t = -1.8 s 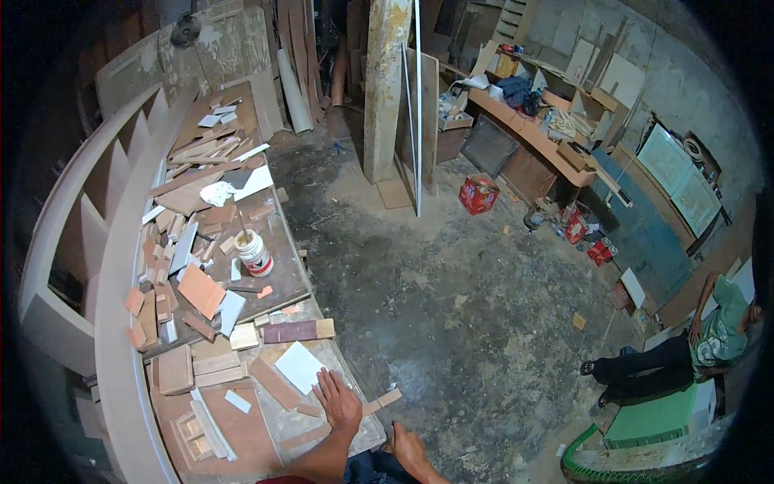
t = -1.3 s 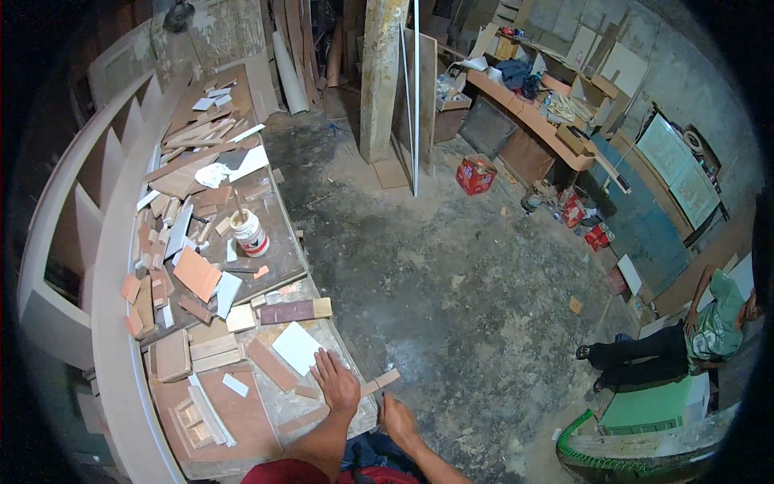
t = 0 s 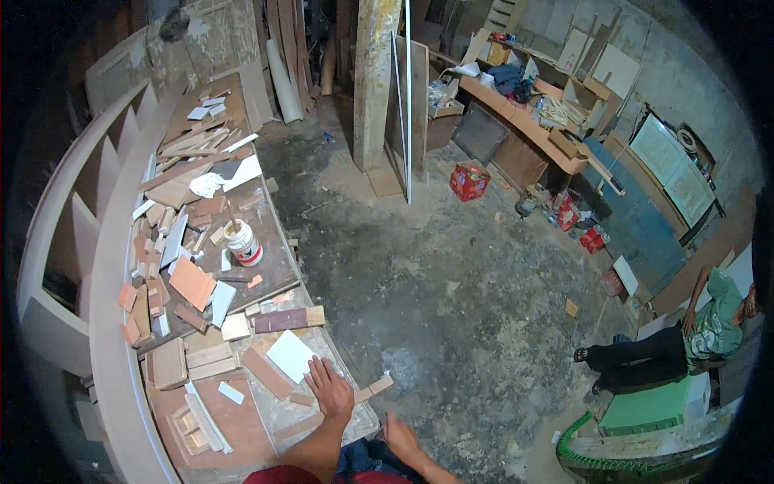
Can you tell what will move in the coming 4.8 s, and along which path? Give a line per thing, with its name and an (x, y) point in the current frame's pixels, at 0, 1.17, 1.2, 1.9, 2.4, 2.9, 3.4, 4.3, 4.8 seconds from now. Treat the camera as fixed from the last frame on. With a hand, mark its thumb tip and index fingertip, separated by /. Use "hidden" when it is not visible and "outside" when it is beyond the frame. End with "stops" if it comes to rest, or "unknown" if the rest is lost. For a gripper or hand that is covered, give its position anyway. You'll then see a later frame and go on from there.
thin hand saw blade: (369, 398) (366, 395) (364, 385) (367, 399) (361, 377) (363, 384) (371, 404) (367, 388) (362, 380)

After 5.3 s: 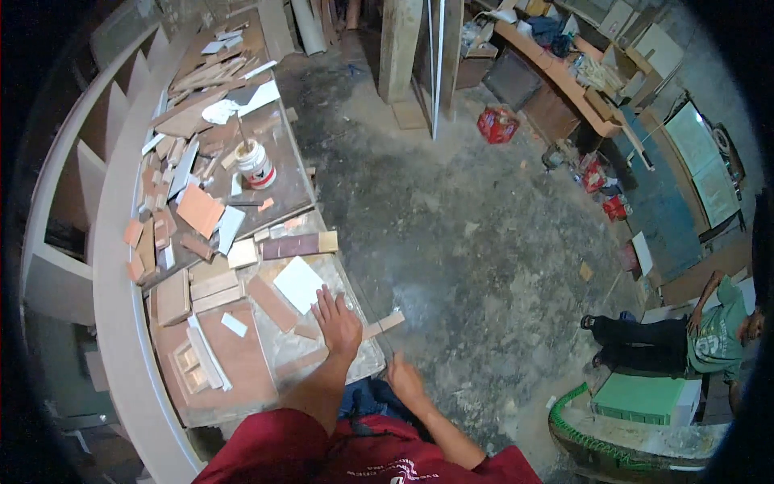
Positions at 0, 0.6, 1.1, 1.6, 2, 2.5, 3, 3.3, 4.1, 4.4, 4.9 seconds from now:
thin hand saw blade: (381, 333) (380, 324) (379, 314) (383, 340) (383, 344) (382, 326) (371, 320) stops
right hand: (388, 367)/(394, 367) (393, 366)/(400, 366) (392, 355)/(397, 353) (395, 368)/(400, 368) (393, 371)/(399, 371) (391, 363)/(398, 362) (386, 356)/(392, 356) stops

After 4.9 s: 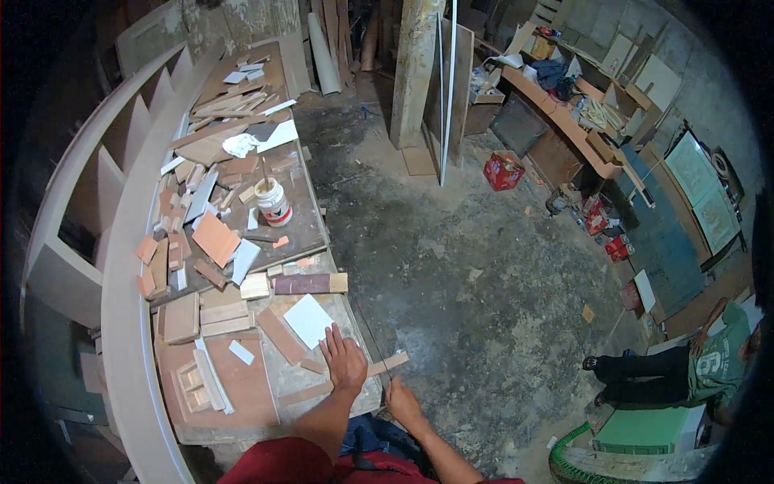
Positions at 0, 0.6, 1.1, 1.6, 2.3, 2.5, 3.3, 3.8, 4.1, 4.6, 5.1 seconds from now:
thin hand saw blade: (380, 357) (385, 371) (377, 357) (381, 371) (386, 375) (382, 355) (380, 355) (384, 370) (382, 354) (385, 376) (386, 373)

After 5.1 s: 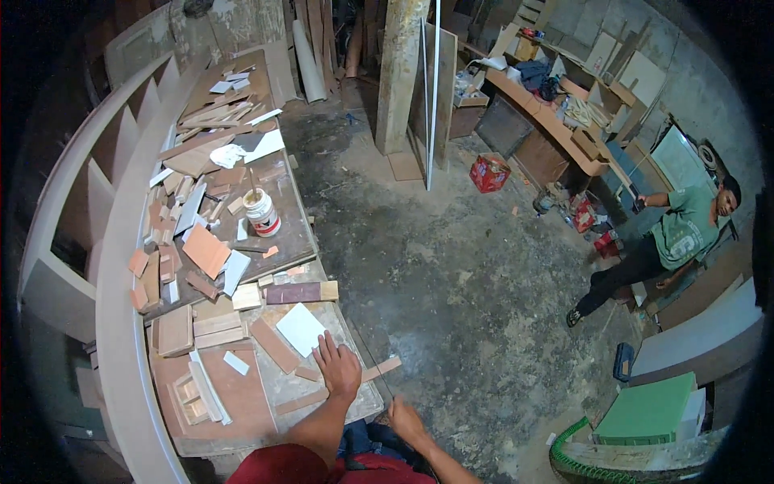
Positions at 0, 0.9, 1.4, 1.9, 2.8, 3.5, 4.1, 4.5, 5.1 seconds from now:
thin hand saw blade: (382, 378) (380, 359) (383, 375) (379, 369) (375, 355) (377, 359) (385, 387) (384, 382) (377, 366)
right hand: (390, 403)/(395, 404) (385, 390)/(391, 389) (391, 402)/(397, 402) (391, 400)/(397, 402) (387, 390)/(393, 387) (389, 393)/(395, 392) (391, 407)/(397, 406) (392, 408)/(398, 408) (386, 397)/(392, 396)

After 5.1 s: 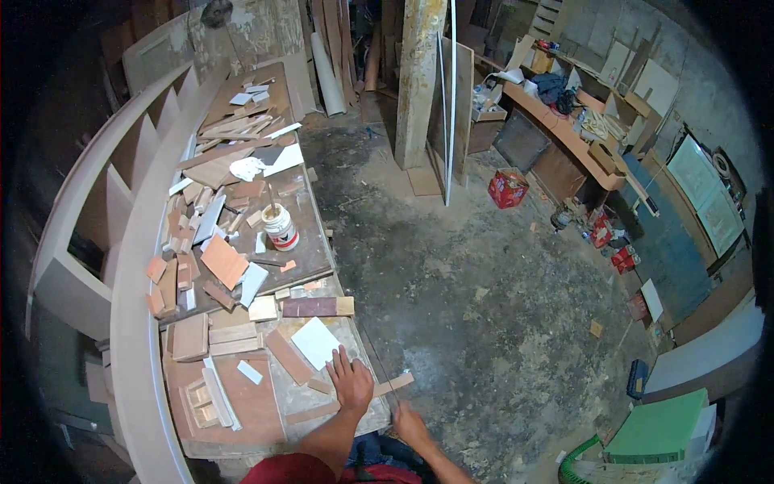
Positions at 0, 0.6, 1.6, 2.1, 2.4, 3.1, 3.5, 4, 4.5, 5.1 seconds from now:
thin hand saw blade: (388, 380) (393, 382) (394, 394) (391, 380) (396, 396) (393, 398) (397, 401) (403, 408) (399, 404) (397, 391)
right hand: (396, 411)/(402, 410) (399, 413)/(405, 413) (397, 420)/(403, 418) (398, 411)/(404, 411) (402, 424)/(408, 425) (402, 423)/(408, 422) (405, 430)/(411, 430) (413, 440)/(420, 440) (407, 433)/(413, 432) (406, 425)/(413, 425)

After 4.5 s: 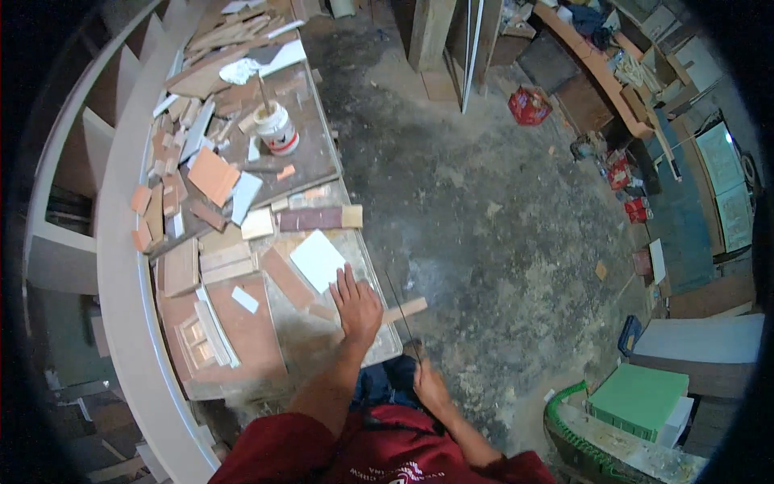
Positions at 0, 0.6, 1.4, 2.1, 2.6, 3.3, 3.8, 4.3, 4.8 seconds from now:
thin hand saw blade: (409, 329) (407, 315) (405, 312) (406, 304) (406, 326) (404, 321) (407, 321) (400, 295) (407, 312)
right hand: (415, 363)/(421, 361) (415, 353)/(422, 353) (419, 343)/(413, 348) (416, 338)/(409, 349) (418, 351)/(410, 358) (417, 350)/(412, 360) (418, 350)/(411, 358) (414, 333)/(410, 344) (422, 345)/(417, 354)

